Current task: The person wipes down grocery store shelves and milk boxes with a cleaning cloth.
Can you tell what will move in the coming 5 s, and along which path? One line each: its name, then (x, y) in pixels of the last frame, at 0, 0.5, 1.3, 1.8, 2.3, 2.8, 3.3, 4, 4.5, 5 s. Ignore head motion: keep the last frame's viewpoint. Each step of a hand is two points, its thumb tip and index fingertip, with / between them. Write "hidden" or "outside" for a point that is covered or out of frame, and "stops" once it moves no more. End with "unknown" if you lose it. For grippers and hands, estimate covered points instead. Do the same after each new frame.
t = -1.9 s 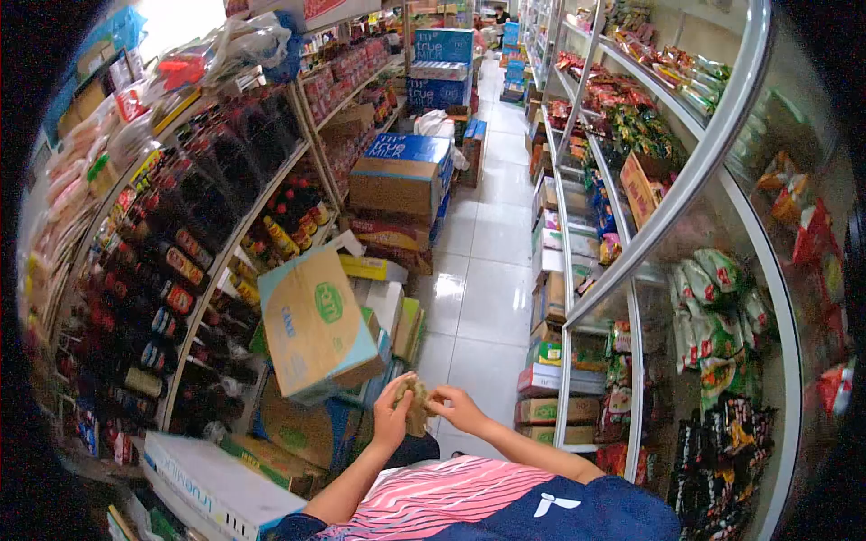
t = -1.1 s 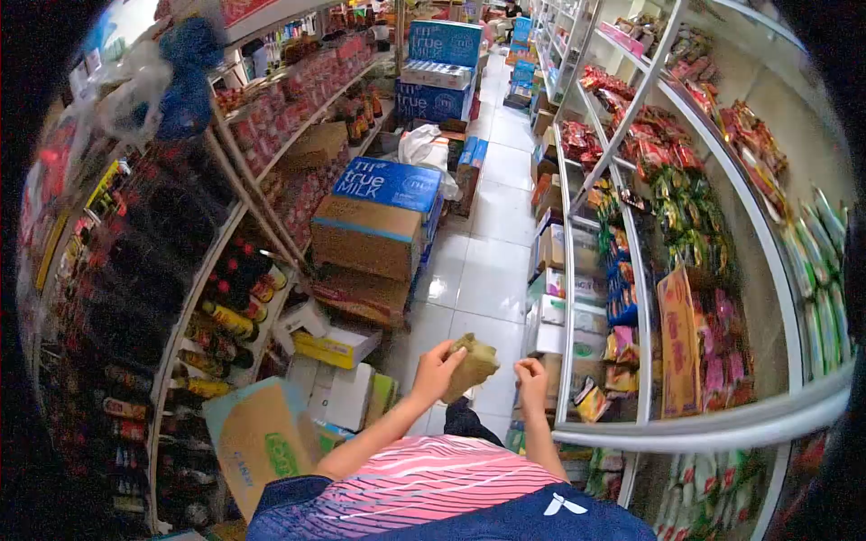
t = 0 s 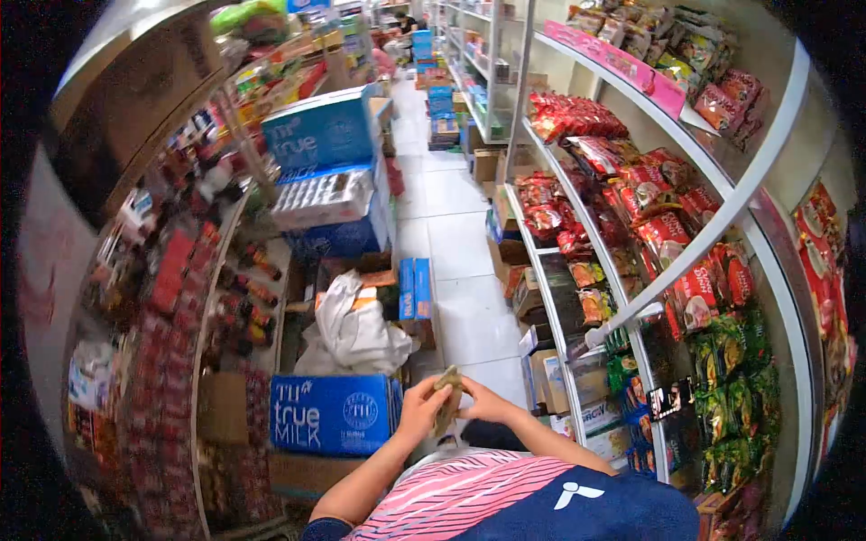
olive green cleaning cloth: (447, 399) (522, 214) (538, 133) (537, 39) (609, 55) (592, 47) (567, 33) (553, 30) (541, 27) (618, 59)
left hand: (448, 388)/(452, 381) (471, 202)/(457, 185) (529, 121)/(537, 123) (532, 39)/(529, 31) (617, 75)/(619, 56) (601, 58)/(600, 43) (575, 38)/(568, 34) (557, 36)/(554, 27) (548, 30)/(546, 27) (610, 62)/(633, 58)
right hand: (452, 413)/(444, 379) (530, 232)/(533, 220) (668, 386)/(668, 389) (676, 383)/(685, 390) (674, 126)/(677, 117) (686, 111)/(689, 122) (684, 115)/(686, 122) (685, 128)/(697, 132) (704, 143)/(712, 149) (623, 77)/(632, 61)

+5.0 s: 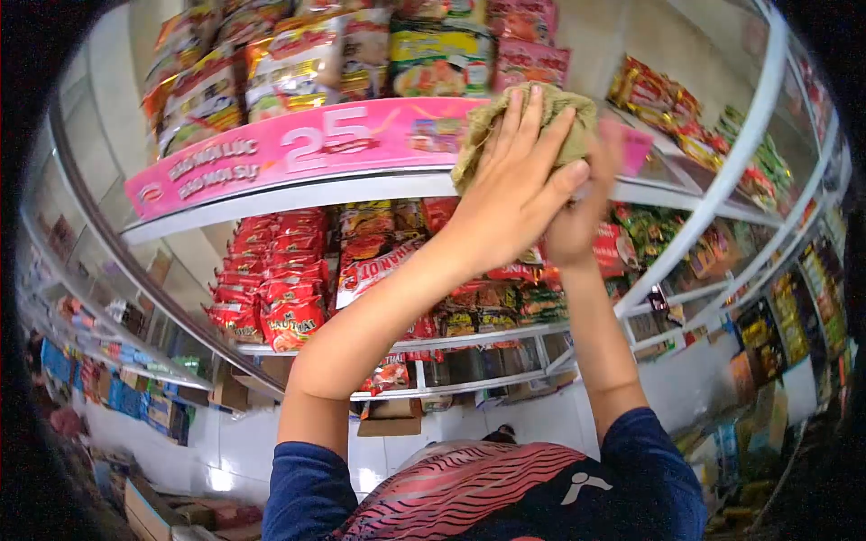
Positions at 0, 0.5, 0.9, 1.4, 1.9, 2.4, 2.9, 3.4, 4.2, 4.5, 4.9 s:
olive green cleaning cloth: (525, 133) (613, 166) (588, 164) (606, 155) (616, 157) (570, 149) (513, 144) (445, 175) (344, 230) (417, 227) (615, 213)
left hand: (584, 178)/(560, 112) (418, 113)/(397, 97) (420, 120)/(402, 89) (414, 120)/(396, 92) (414, 113)/(394, 96) (416, 113)/(398, 96) (133, 187)/(143, 182) (146, 202)/(148, 204) (142, 202)/(145, 202) stops
right hand: (547, 170)/(583, 129) (618, 150)/(642, 156) (599, 159)/(617, 139) (613, 150)/(630, 146) (614, 149)/(621, 132) (582, 126)/(605, 107) (524, 111)/(556, 80) (142, 232)/(125, 208) (382, 210)/(348, 171) (444, 206)/(459, 168) (634, 205)/(655, 170)

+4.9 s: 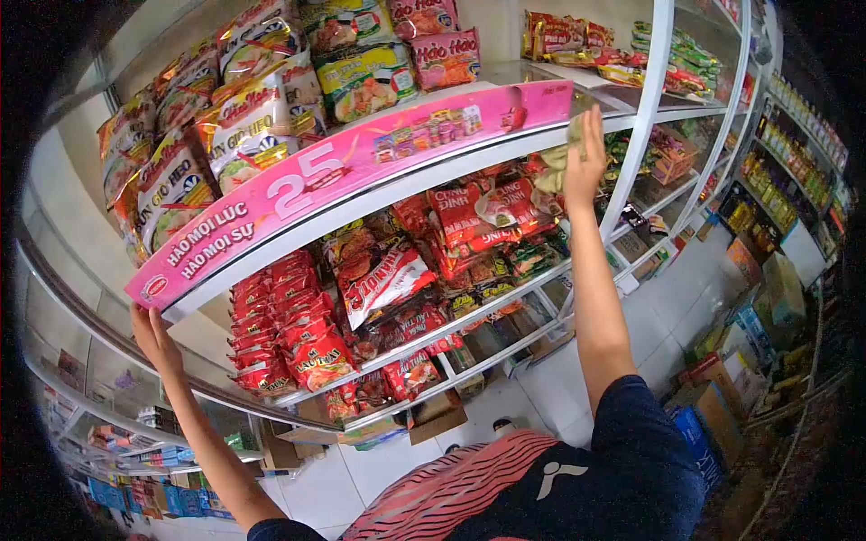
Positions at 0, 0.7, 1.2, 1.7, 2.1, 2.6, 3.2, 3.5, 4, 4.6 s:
olive green cleaning cloth: (562, 156) (509, 187) (506, 180) (510, 169) (544, 159) (512, 170) (520, 168) (518, 169) (507, 172) (555, 150)
left hand: (148, 305)/(144, 294) (145, 301)/(145, 295) (146, 303)/(145, 297) (137, 310)/(126, 299) (314, 228)/(307, 197) (313, 209)/(292, 172) unknown
right hand: (576, 143)/(583, 108) (518, 159)/(519, 127) (502, 147)/(513, 136) (505, 148)/(509, 140) (560, 118)/(564, 115) (500, 151)/(506, 138) (513, 140)/(528, 135) (501, 148)/(523, 141) (507, 141)/(512, 135) (552, 123)/(565, 119)

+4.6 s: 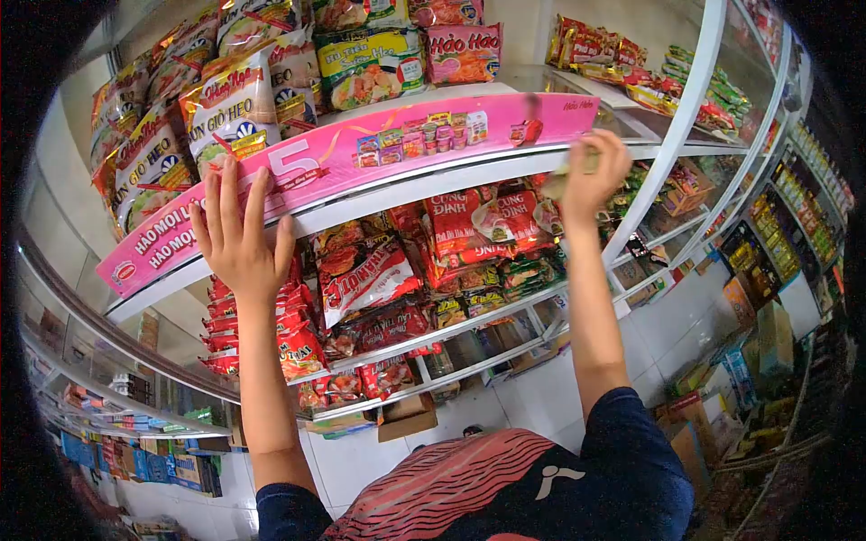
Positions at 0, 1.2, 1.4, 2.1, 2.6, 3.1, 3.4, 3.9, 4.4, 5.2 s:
olive green cleaning cloth: (568, 173) (599, 174) (505, 199) (372, 244) (268, 253) (146, 334) (331, 371) (342, 348) (467, 306) (417, 325)
left hand: (283, 209)/(263, 166) (283, 210)/(261, 165) (282, 210)/(262, 167) (355, 301)/(345, 263) (276, 268)/(276, 260) (149, 342)/(131, 328) (330, 371)/(315, 352) (373, 384)/(354, 358) (373, 379)/(355, 354) (361, 369)/(355, 355)
right hand: (569, 142)/(585, 140) (633, 150)/(635, 146) (535, 165)/(540, 161) (371, 203)/(378, 194) (406, 214)/(396, 192) (375, 290)/(370, 285) (349, 399)/(320, 364) (353, 346)/(345, 338) (466, 314)/(459, 304) (419, 336)/(412, 329)

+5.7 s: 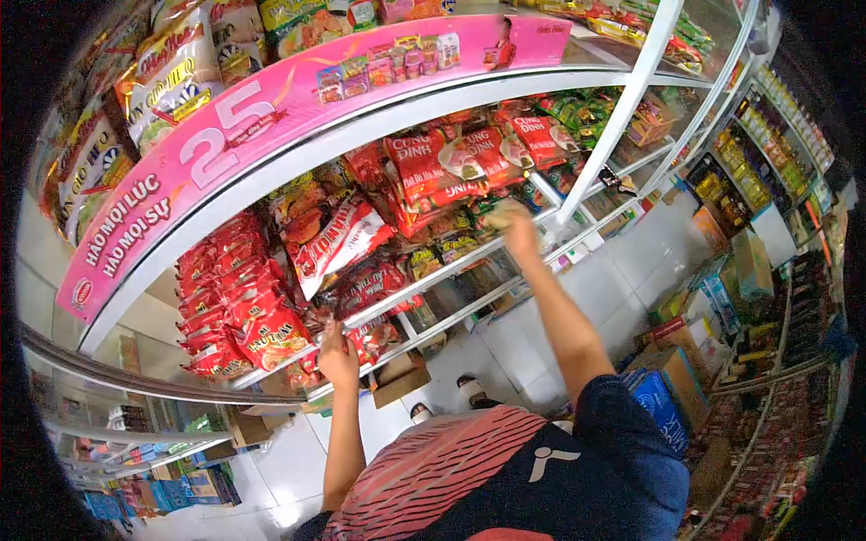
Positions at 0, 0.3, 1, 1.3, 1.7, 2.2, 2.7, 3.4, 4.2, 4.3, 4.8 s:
olive green cleaning cloth: (502, 216) (436, 258) (425, 259) (508, 209) (504, 218) (441, 248) (373, 286) (390, 278) (440, 254) (404, 278) (423, 309)
left hand: (344, 340)/(338, 324) (346, 338)/(337, 322) (347, 340)/(336, 323) (349, 338)/(332, 320) (350, 336)/(330, 321) (465, 257)/(451, 241) (394, 284)/(387, 295) (399, 284)/(381, 273) (439, 271)/(435, 254) (406, 295)/(400, 277) (398, 307)/(404, 296)
right hand: (500, 223)/(495, 215) (431, 273)/(423, 259) (444, 268)/(430, 255) (508, 212)/(503, 204) (509, 228)/(503, 216) (464, 243)/(457, 226) (596, 179)/(597, 176) (565, 179)/(563, 174) (568, 176)/(572, 170) (576, 165)/(586, 156) (568, 231)/(567, 228)

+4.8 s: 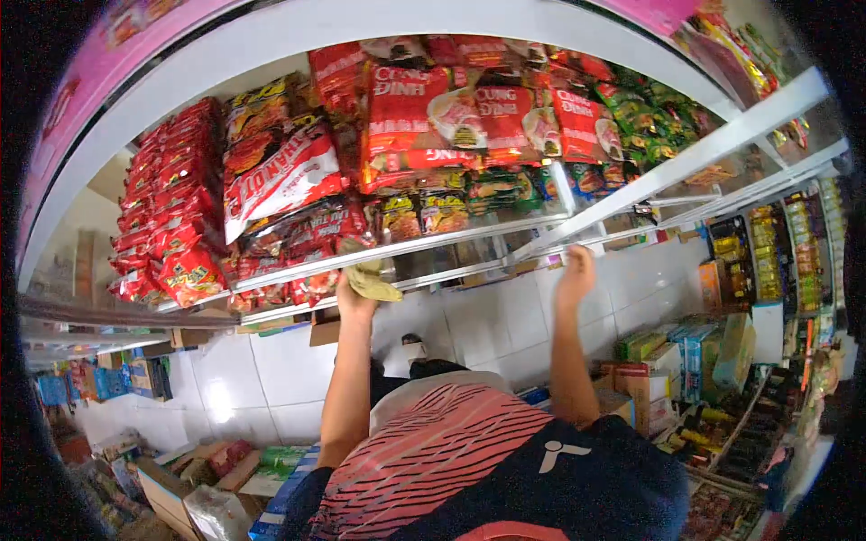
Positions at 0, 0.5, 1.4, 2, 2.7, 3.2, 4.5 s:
olive green cleaning cloth: (368, 277) (316, 270) (310, 267) (346, 262) (362, 263) (297, 284) (428, 290)
left hand: (340, 266)/(351, 254) (277, 269)/(291, 248) (270, 278)/(287, 242) (310, 253)/(337, 237) (328, 240)/(340, 252) (246, 297)/(261, 258) (387, 273)/(415, 261)
right hand: (569, 253)/(569, 249) (495, 185)/(499, 182) (488, 180)/(490, 173) (489, 180)/(490, 173) (590, 247)/(581, 246) (621, 185)/(625, 180) (432, 316)/(446, 283)

